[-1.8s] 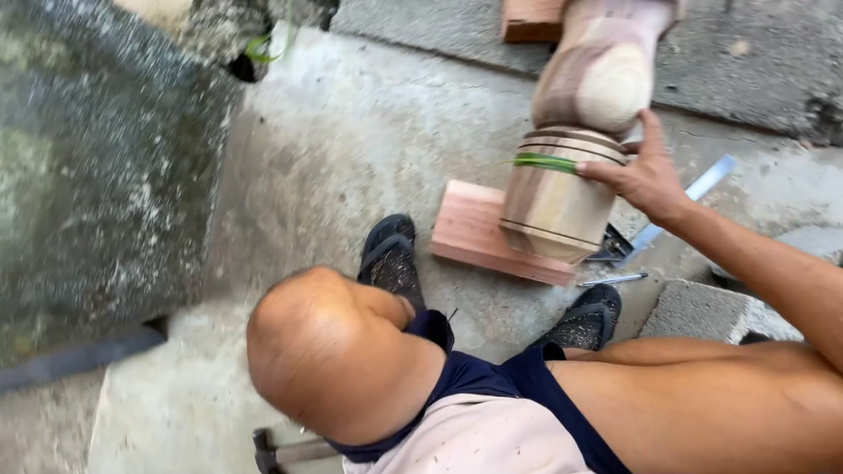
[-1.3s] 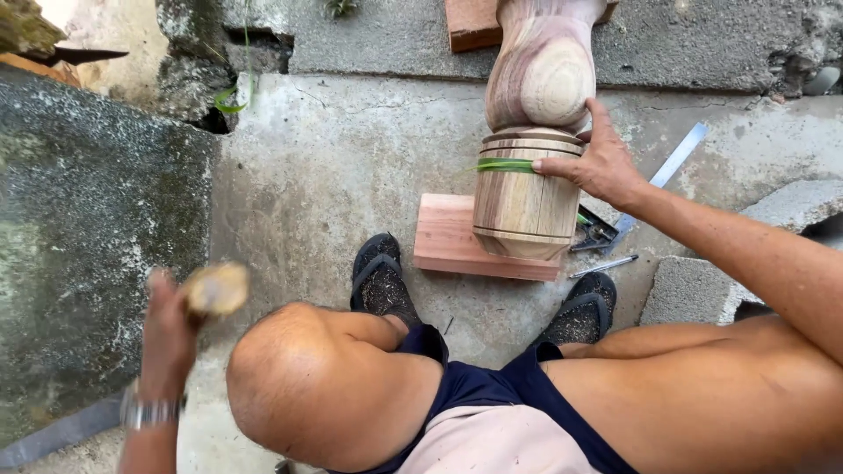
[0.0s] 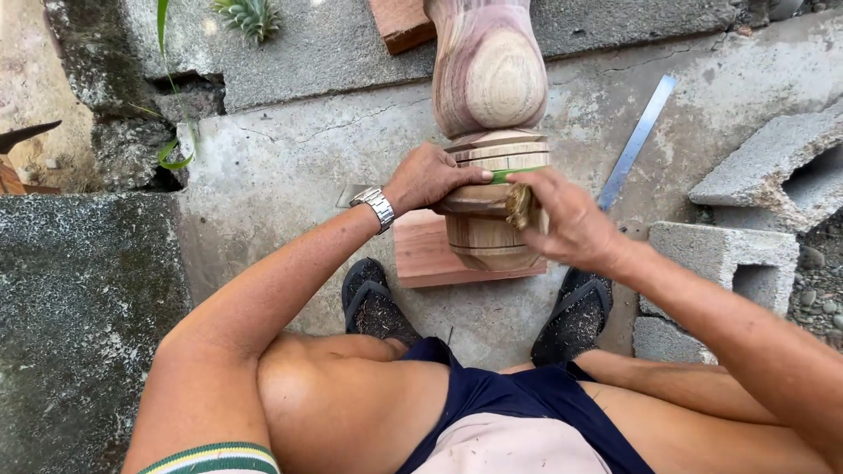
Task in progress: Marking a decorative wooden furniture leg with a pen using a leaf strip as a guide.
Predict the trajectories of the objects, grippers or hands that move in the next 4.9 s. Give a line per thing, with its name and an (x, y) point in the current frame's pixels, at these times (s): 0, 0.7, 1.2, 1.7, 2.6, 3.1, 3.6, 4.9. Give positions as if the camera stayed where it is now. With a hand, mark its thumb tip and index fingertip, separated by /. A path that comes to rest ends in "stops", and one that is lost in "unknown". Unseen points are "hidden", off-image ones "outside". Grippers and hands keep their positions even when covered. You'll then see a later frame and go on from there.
green leaf strip: (511, 174) (518, 172) (502, 173) (500, 176) (499, 176) (498, 176) stops
wide-bladed knife with wooden handle: (461, 200) (625, 204) (605, 165) (601, 164) (607, 163) (598, 160) (598, 171) (585, 171)
right hand: (518, 215)/(519, 165) (720, 168)/(684, 107) (679, 81)/(696, 75) (661, 106)/(677, 100) (646, 234)/(654, 227) (649, 235)/(656, 230) (645, 238)/(652, 231) (647, 126)/(694, 111)

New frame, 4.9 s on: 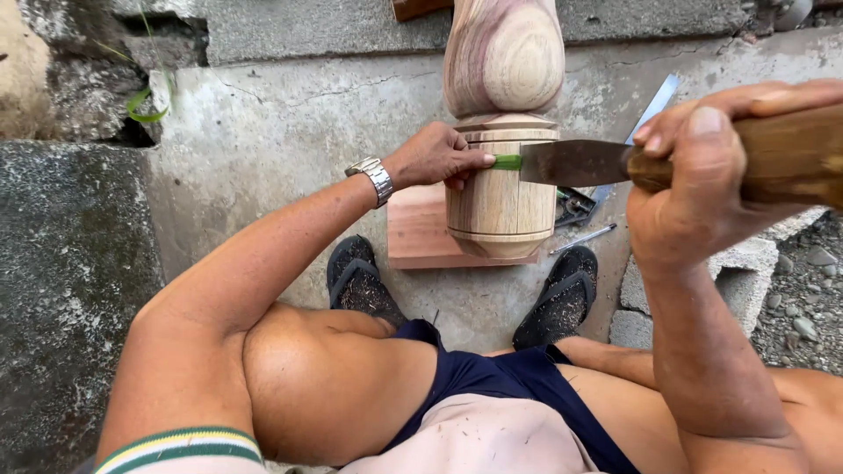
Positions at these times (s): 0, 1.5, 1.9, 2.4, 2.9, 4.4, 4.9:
green leaf strip: (507, 162) (506, 163) (507, 151) (483, 117) (648, 87) (553, 112) (578, 131)
wide-bladed knife with wooden handle: (630, 163) outside (734, 280) stops
left hand: (492, 159)/(464, 178) (487, 165)/(492, 152) (493, 163)/(503, 138) (484, 106)/(493, 107) outside/(244, 4) (557, 113)/(601, 103) (591, 184)/(601, 165)
right hand: (704, 119)/(761, 106) (659, 108)/(664, 105) (641, 118)/(632, 127) (534, 112)/(526, 90) outside (565, 152)/(555, 142) (578, 145)/(579, 145)

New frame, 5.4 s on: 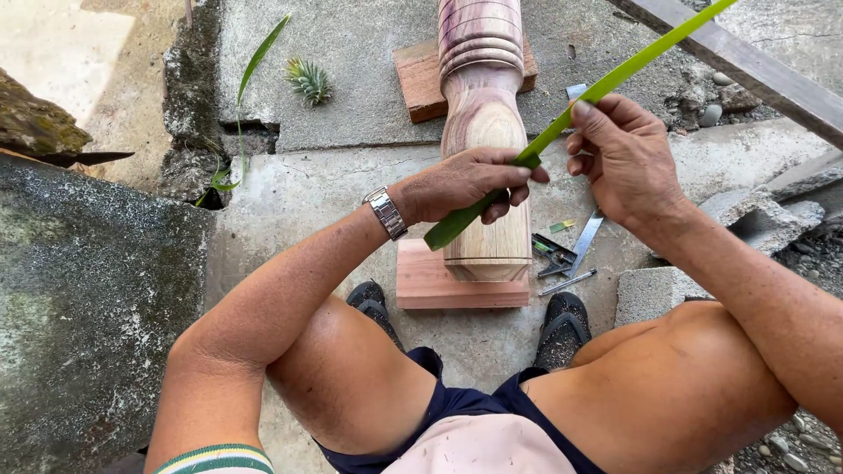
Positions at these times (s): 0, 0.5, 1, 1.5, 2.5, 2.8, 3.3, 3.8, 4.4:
green leaf strip: (553, 132) (526, 123) (513, 142) (504, 140) (519, 137) (523, 150) stops
left hand: (529, 174)/(542, 189) (522, 139)/(537, 166) (511, 109)/(546, 116) (496, 90)/(522, 94) (494, 83)/(516, 97) (504, 115)/(512, 126) (503, 118)/(504, 117) (494, 121)/(507, 129) (503, 120)/(515, 126)
right hand: (583, 110)/(577, 107) (569, 126)/(577, 124) (514, 165)/(517, 152) (507, 171)/(499, 157) (536, 149)/(527, 161) (549, 158)/(543, 171) (552, 154)/(550, 168) (544, 159)/(543, 176) (542, 156)/(538, 173)

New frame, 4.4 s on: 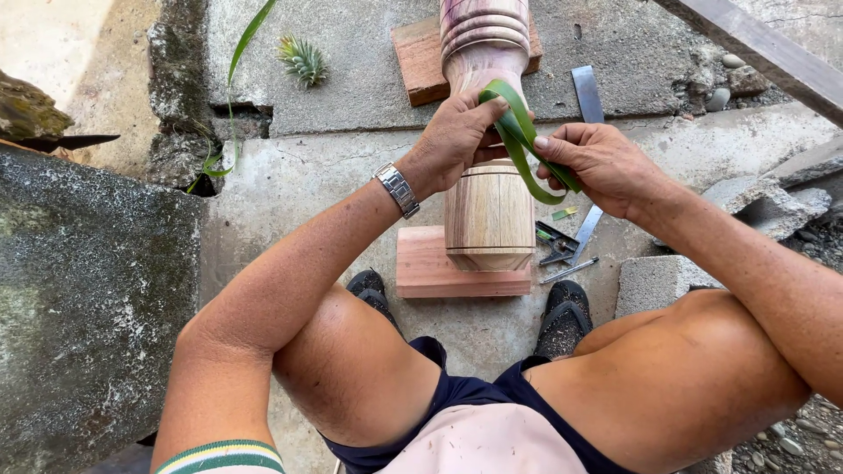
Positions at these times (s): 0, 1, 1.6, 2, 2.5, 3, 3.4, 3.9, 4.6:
left hand: (503, 100)/(515, 106) (483, 83)/(507, 81) (510, 102)/(522, 103) (502, 88)/(520, 106) (499, 85)/(508, 91) (495, 81)/(503, 103) (506, 94)/(511, 99) (498, 81)/(515, 108) (489, 81)/(506, 98)
right hand: (543, 137)/(538, 155) (535, 137)/(523, 146) (537, 135)/(521, 146) (532, 134)/(516, 146) (532, 138)/(520, 152) (528, 137)/(518, 154) (532, 133)/(521, 149) (523, 136)/(518, 152) (524, 139)/(514, 151)

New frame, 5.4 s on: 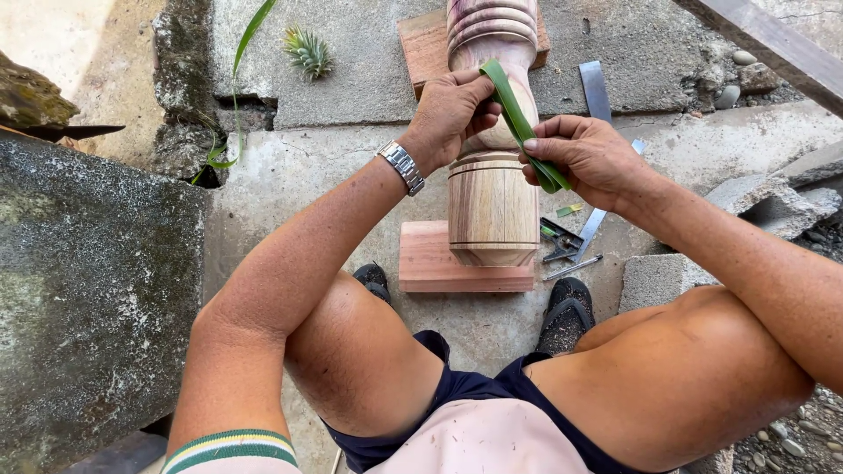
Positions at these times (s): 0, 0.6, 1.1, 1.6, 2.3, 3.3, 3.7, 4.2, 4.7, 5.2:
green leaf strip: (518, 122) (518, 129) (504, 118) (500, 114) (504, 112) (498, 110) (495, 112) (499, 113) (506, 119) (506, 117)
left hand: (493, 76)/(503, 84) (484, 71)/(489, 71) (472, 73)/(472, 73) (461, 66)/(461, 64) (490, 63)/(492, 65) (466, 53)/(487, 67) (463, 52)/(482, 70) (468, 56)/(484, 68) (489, 55)/(501, 83) (495, 50)/(503, 86)
right hand: (534, 140)/(532, 140) (532, 145)/(530, 144) (537, 153)/(537, 151) (539, 151)/(541, 151) (537, 153)/(538, 156) (536, 152)/(532, 155) (535, 154)/(530, 157) (536, 156)/(535, 157) (532, 161)/(528, 164) (532, 164)/(528, 170)

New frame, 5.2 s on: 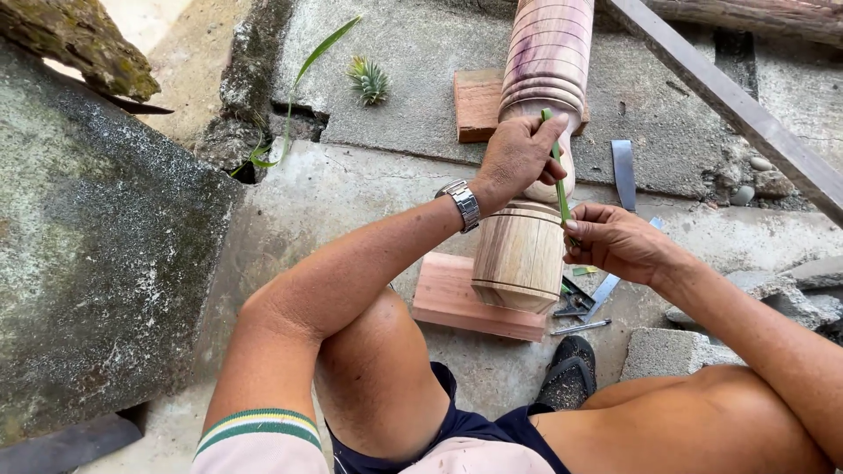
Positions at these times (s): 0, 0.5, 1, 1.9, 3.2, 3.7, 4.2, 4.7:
green leaf strip: (558, 174) (563, 180) (565, 163) (548, 164) (555, 148) stops
left hand: (564, 115)/(562, 146) (579, 138)/(568, 148) (556, 130)/(554, 134) (556, 164)/(553, 166) (578, 198)/(571, 198) (567, 202)/(559, 200) (567, 207)/(562, 204) (573, 208)/(567, 203)
right hand: (573, 219)/(568, 225) (580, 212)/(561, 220) (605, 187)/(571, 206) (583, 202)/(572, 216) (571, 216)/(566, 230) (567, 221)/(566, 235) (567, 221)/(567, 236) (573, 228)/(568, 236)

